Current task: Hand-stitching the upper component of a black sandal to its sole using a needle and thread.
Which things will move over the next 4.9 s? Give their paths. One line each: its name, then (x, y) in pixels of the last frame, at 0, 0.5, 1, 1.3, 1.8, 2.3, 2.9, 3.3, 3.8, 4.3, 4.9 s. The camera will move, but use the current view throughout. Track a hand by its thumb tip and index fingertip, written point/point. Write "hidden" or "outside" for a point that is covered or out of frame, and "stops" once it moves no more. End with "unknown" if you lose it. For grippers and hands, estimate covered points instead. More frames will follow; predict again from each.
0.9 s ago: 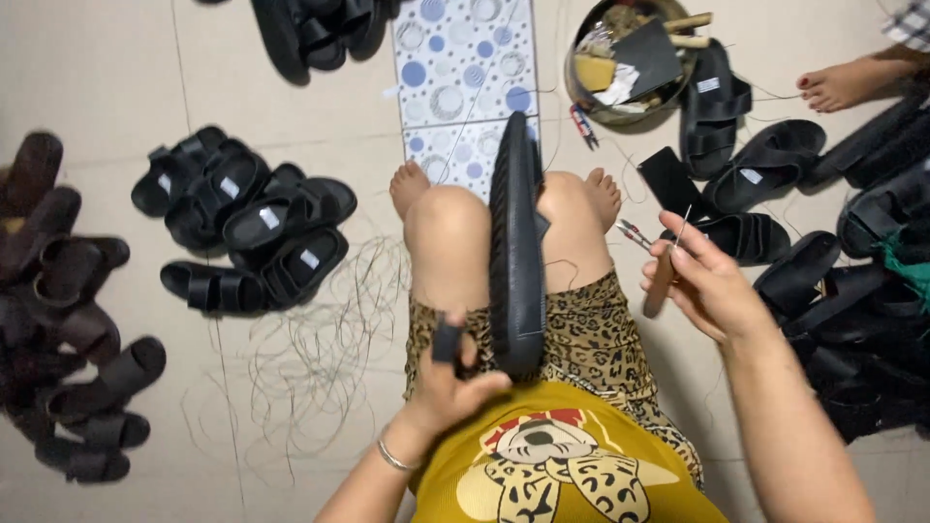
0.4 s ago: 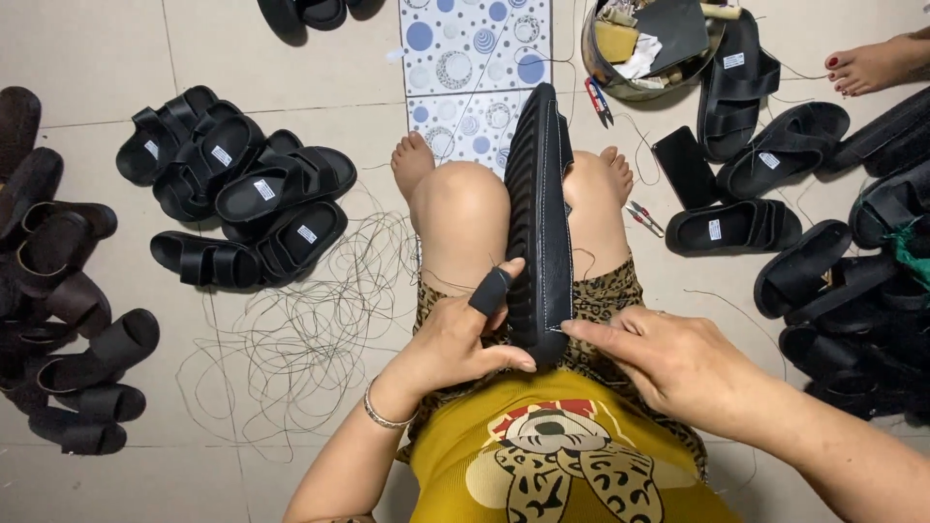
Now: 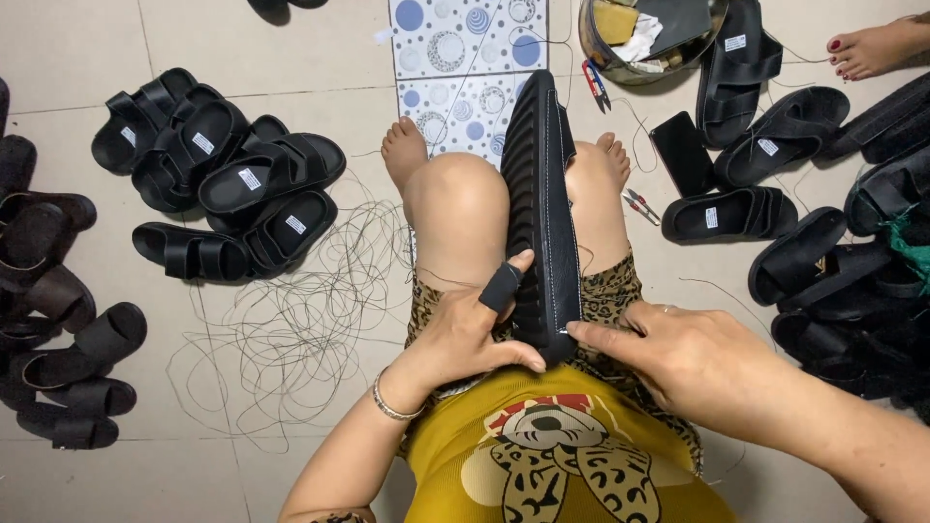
black sandal with white stitching: (542, 221) (544, 216) (544, 234) (544, 239) (544, 239) (541, 217) (538, 228) (538, 228) (538, 228) (537, 209) (536, 196)
wooden-handled stitching awl: (607, 333) (609, 346) (610, 362) (611, 373) (593, 351) (605, 346) (616, 341) (571, 325) (602, 323) (605, 312) (602, 313)
stitching thread: hidden hidden hidden hidden hidden (550, 312) (505, 333) (504, 323) (442, 295) (520, 286) (522, 285)
left hand: (542, 373)/(527, 252) (564, 364)/(530, 239) (495, 368)/(495, 332) (435, 501)/(450, 463) (408, 455)/(423, 463) (533, 341)/(515, 372) (493, 318)/(477, 343) (502, 326)/(466, 354) (382, 278)/(392, 280) (551, 343)/(506, 360) (546, 326)/(525, 342)
right hand: (639, 361)/(580, 325) (605, 347)/(602, 324) (557, 351)/(564, 328) (517, 426)/(505, 429) (630, 294)/(612, 276) (574, 330)/(569, 310) (592, 344)/(588, 313) (553, 319)/(552, 315) (600, 343)/(570, 316) (607, 329)/(576, 315) (607, 340)/(573, 296)

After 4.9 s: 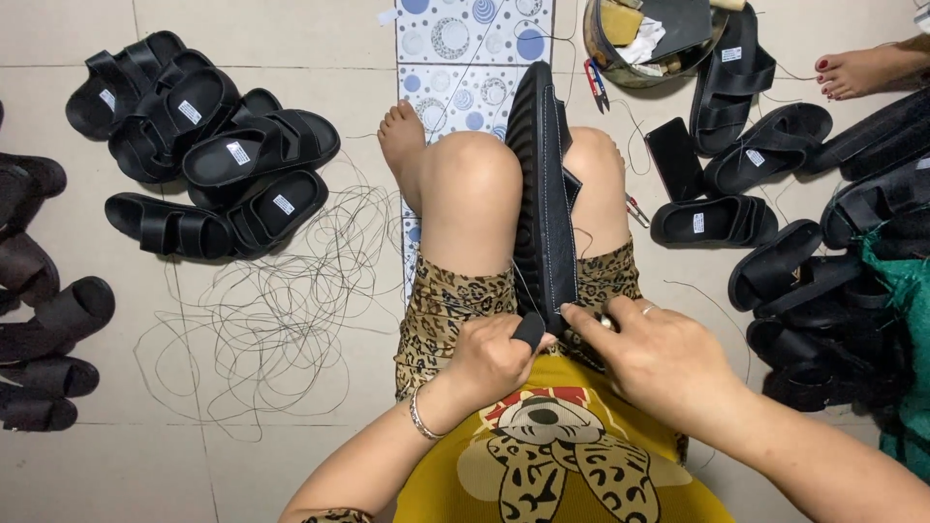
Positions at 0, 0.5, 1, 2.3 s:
black sandal with white stitching: (545, 200) (547, 228) stops
wooden-handled stitching awl: (604, 320) hidden hidden (630, 354)
stitching thread: (525, 288) (519, 311) (511, 343) (488, 318)
left hand: (546, 329)/(524, 345) (531, 363)/(507, 373) (472, 333)/(447, 302) (442, 318)/(413, 335)
right hand: (607, 347)/(576, 301) (577, 334)/(580, 301) (562, 361)/(552, 370) (607, 348)/(590, 351)

